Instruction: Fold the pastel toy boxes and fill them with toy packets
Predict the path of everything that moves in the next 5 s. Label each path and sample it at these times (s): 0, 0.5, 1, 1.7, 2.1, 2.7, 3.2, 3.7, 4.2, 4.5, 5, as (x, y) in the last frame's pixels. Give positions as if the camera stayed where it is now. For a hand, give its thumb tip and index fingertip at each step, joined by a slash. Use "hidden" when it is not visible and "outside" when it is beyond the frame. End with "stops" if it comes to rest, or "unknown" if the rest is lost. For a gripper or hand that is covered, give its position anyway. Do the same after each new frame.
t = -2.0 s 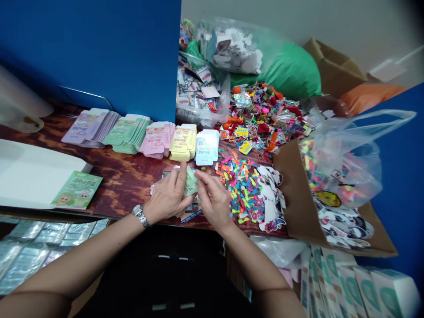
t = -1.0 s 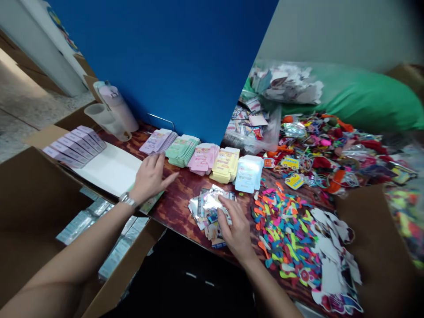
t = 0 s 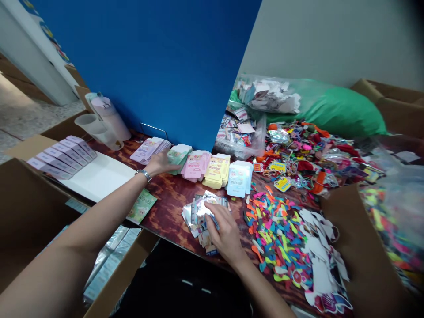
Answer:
green toy box: (176, 156) (182, 166) (205, 197) (204, 200) (209, 201) (201, 204) (197, 197) (206, 206) (210, 208) (220, 213) (227, 218)
left hand: (182, 165)/(172, 151) (187, 183)/(176, 157) (198, 209)/(204, 185) (202, 210)/(203, 179) (203, 210)/(206, 181) (213, 220)/(204, 178) (201, 213)/(198, 183) (203, 215)/(207, 194) (212, 218)/(212, 191) (219, 223)/(219, 190) (221, 229)/(227, 198)
right hand: (209, 216)/(203, 204) (206, 201)/(204, 184) (215, 200)/(214, 182) (214, 204)/(205, 192) (205, 209)/(209, 186) (217, 199)/(213, 185) (221, 219)/(222, 207) (225, 208)/(217, 200) (295, 220)/(290, 212) (312, 221)/(311, 213) (311, 216)/(307, 216)

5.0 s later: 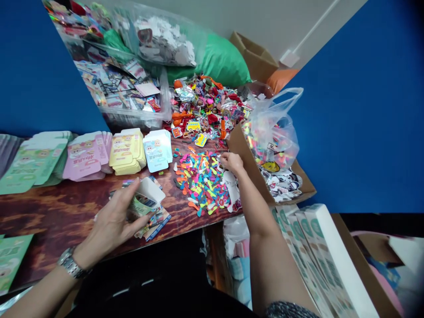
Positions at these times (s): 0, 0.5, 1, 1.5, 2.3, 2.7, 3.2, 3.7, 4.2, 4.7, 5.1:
green toy box: (144, 201) (148, 202) (153, 195) (150, 195) (148, 186) (143, 183) (138, 186) (140, 185) (144, 183) (141, 181) (129, 194)
small dark sticker: (219, 160) (202, 166) (187, 171) hidden hidden hidden hidden hidden hidden hidden hidden
yellow bus toy: (201, 140) (201, 140) (201, 140) (201, 140) (202, 138) (175, 155) (159, 172) (144, 187) (147, 186) hidden hidden
small brown toy packet: hidden hidden hidden hidden hidden hidden hidden hidden (199, 136) (175, 147) hidden
left hand: (147, 213)/(136, 181) (152, 213)/(145, 182) (159, 204)/(147, 173) (156, 204)/(148, 175) (156, 202)/(145, 173) (155, 195)/(142, 171) (151, 195)/(141, 170) (150, 197)/(136, 171) (152, 197)/(140, 170) (151, 195)/(138, 169) (148, 201)/(128, 173)
right hand: (222, 157)/(221, 159) (198, 167)/(200, 163) (188, 170)/(188, 172) (160, 193)/(154, 191) (198, 141)/(204, 135) (182, 154)/(184, 137) (147, 190)/(144, 181) (198, 138)/(195, 137) (198, 138)/(200, 131) (182, 146)/(178, 142) (152, 187)/(141, 186)

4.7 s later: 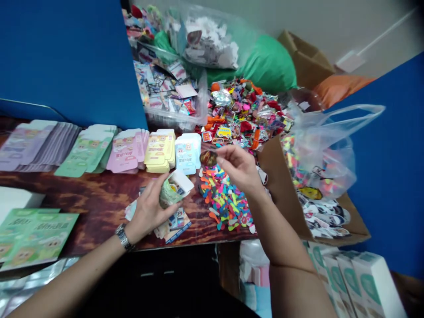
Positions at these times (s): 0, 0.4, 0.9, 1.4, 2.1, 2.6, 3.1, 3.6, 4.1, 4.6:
green toy box: (174, 190) (167, 199) (165, 205) (162, 207) (162, 207) (145, 213) (68, 240) stops
green toy box: (81, 153) (81, 153) (81, 153) (81, 153) (81, 153) (81, 153) (81, 153) (92, 146) (87, 151) (124, 198)
left hand: (177, 201)/(169, 174) (173, 208)/(161, 178) (170, 216)/(159, 188) (166, 217)/(156, 189) (168, 218)/(147, 188) (141, 226)/(124, 194) (90, 209)/(54, 186) (107, 156)/(74, 139) (102, 171)/(65, 143) (133, 206)/(114, 176)
right hand: (217, 158)/(213, 153) (183, 199)/(173, 195) (178, 204)/(173, 190) (174, 209)/(160, 205) (173, 212)/(162, 198) (162, 221)/(158, 200) (154, 224)/(140, 214) (158, 229)/(140, 223) (155, 228)/(136, 223) (135, 211)/(124, 196)

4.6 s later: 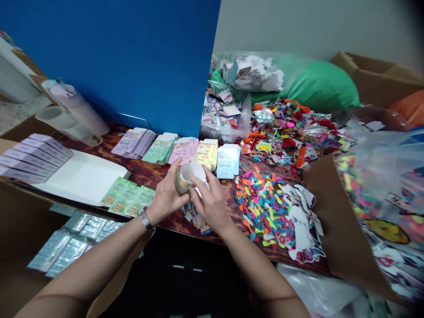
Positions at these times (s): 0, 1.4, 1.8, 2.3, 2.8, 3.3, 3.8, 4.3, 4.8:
green toy box: (187, 178) (184, 181) (181, 180) (193, 187) (205, 195) (210, 198) (215, 198) (215, 201) (216, 202)
shiny card packet: hidden hidden (203, 191) (215, 186) (217, 186) hidden hidden hidden hidden
left hand: (189, 188)/(182, 163) (200, 197)/(183, 159) (192, 194)/(184, 167) (194, 197)/(192, 178) (210, 204)/(204, 184) (212, 209)/(206, 184) (216, 210)/(210, 186) (217, 211)/(212, 186) (218, 212)/(213, 188)
right hand: (193, 189)/(189, 176) (209, 181)/(206, 175) (203, 200)/(207, 183) (230, 187)/(225, 179) (219, 194)/(212, 186) (272, 187)/(272, 182) (269, 187)/(270, 188) (268, 185)/(270, 185) (267, 184)/(269, 180)

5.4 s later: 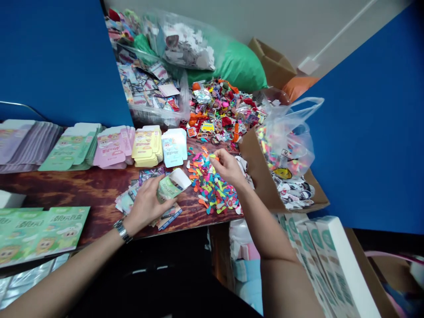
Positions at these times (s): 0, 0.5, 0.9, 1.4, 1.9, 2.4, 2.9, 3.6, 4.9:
green toy box: (172, 185) (177, 184) (180, 181) (182, 180) (182, 179) (181, 179) (173, 176) (160, 184) (151, 189)
small bunch of colorful balloons: (213, 157) (200, 172) (187, 186) (189, 189) (189, 189) (188, 189) (181, 183) hidden hidden
left hand: (176, 196)/(166, 175) (176, 193)/(171, 172) (177, 194)/(173, 171) (180, 196)/(178, 171) (180, 196)/(178, 171) (180, 196)/(177, 171) (176, 191)/(169, 168) (172, 191)/(163, 170) (163, 198)/(159, 177)
right hand: (211, 158)/(213, 161) (184, 184)/(178, 183) (228, 150)/(226, 142) (227, 147)/(230, 143) (223, 146)/(227, 146) (223, 145)/(226, 144) (223, 140)/(225, 144) (175, 179)/(169, 178) (174, 185)/(163, 175)

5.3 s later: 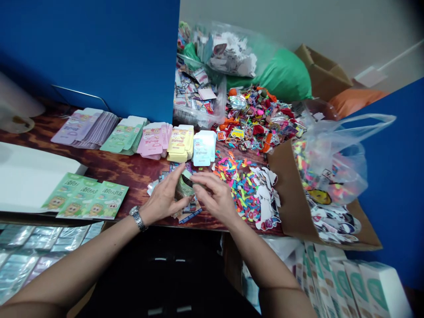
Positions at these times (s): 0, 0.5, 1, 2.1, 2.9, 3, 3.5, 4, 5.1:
green toy box: (185, 185) (183, 184) (126, 197) (109, 204) stops
green toy box: (121, 136) (121, 136) (121, 136) (127, 128) (172, 175) (172, 176) (170, 178) (165, 183) (164, 177)
left hand: (188, 195)/(185, 165) (186, 195)/(176, 163) (140, 205)/(130, 176) (140, 139)/(107, 110) (171, 187)/(172, 167) (172, 187)/(171, 166) (174, 187)/(161, 154) unknown
right hand: (198, 185)/(190, 179) (192, 191)/(186, 174) (179, 190)/(173, 173) (170, 189)/(159, 177) (185, 168)/(176, 164) (182, 170)/(176, 166) (175, 187)/(167, 169) (187, 170)/(184, 163) (192, 178)/(191, 171)

